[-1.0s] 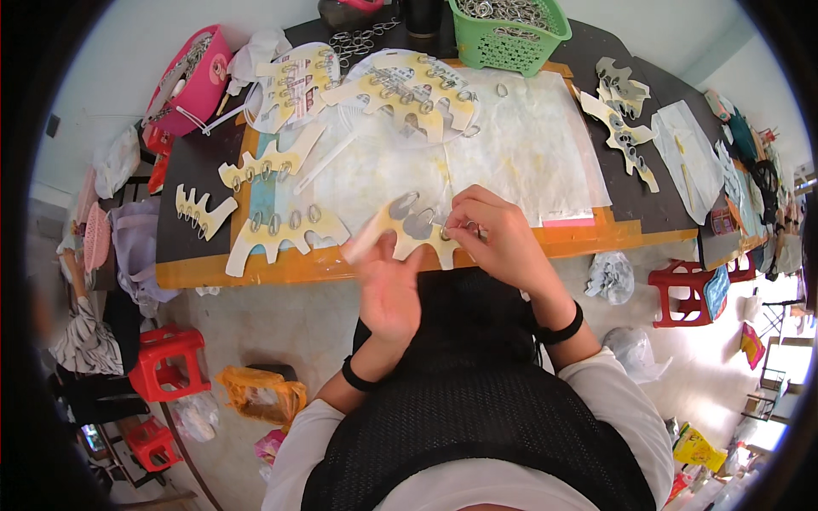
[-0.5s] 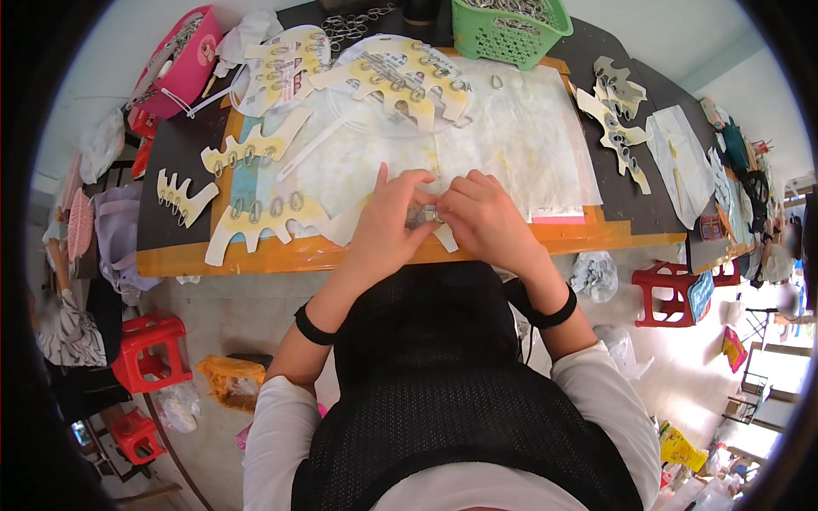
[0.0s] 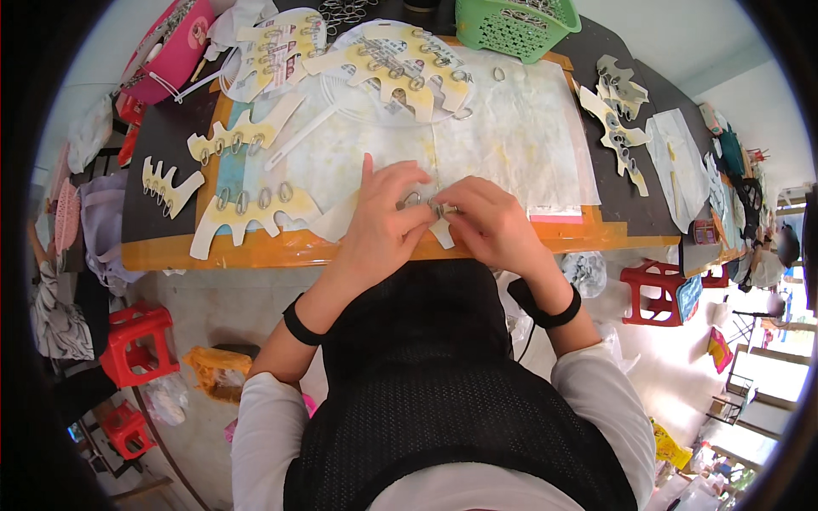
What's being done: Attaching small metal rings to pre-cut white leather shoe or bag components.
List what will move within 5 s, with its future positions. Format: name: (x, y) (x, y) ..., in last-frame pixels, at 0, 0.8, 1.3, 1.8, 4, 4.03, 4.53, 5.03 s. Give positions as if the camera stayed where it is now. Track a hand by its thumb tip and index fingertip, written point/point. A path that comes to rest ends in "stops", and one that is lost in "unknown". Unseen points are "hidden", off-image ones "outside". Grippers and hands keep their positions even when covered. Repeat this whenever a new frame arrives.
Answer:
left hand: (424, 220)/(428, 218) (424, 224)/(432, 220) (423, 225)/(434, 218) (423, 229)/(435, 223) (413, 224)/(424, 202) (413, 225)/(426, 201) (424, 230)/(425, 216) (422, 221)/(422, 216)
right hand: (459, 218)/(448, 203) (461, 223)/(450, 208) (461, 234)/(458, 219) (463, 226)/(446, 207) (456, 231)/(446, 210) (456, 231)/(446, 210) (456, 222)/(450, 215) (445, 221)/(450, 215)

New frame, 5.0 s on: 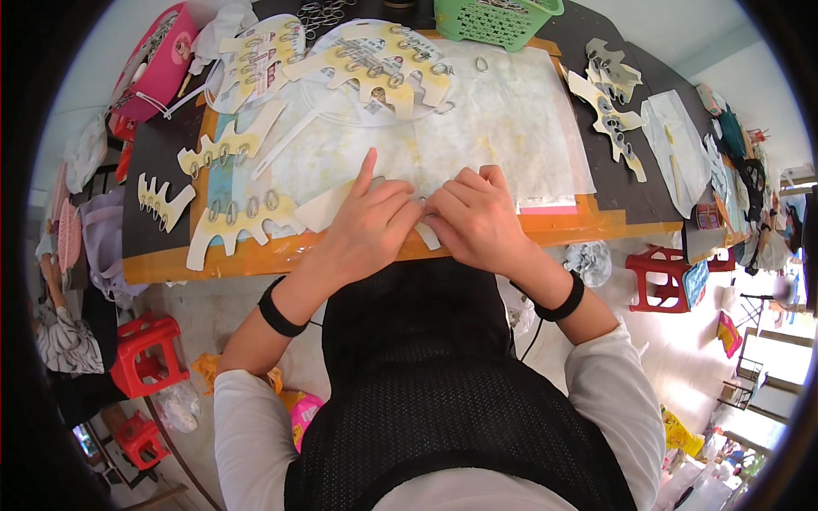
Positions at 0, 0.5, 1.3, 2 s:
left hand: (410, 219)/(409, 214) (406, 248)/(411, 230) (408, 251)/(422, 229) (406, 262)/(386, 235)
right hand: (433, 218)/(437, 212) (444, 233)/(445, 227) (460, 198)/(449, 157) (417, 225)/(422, 203)

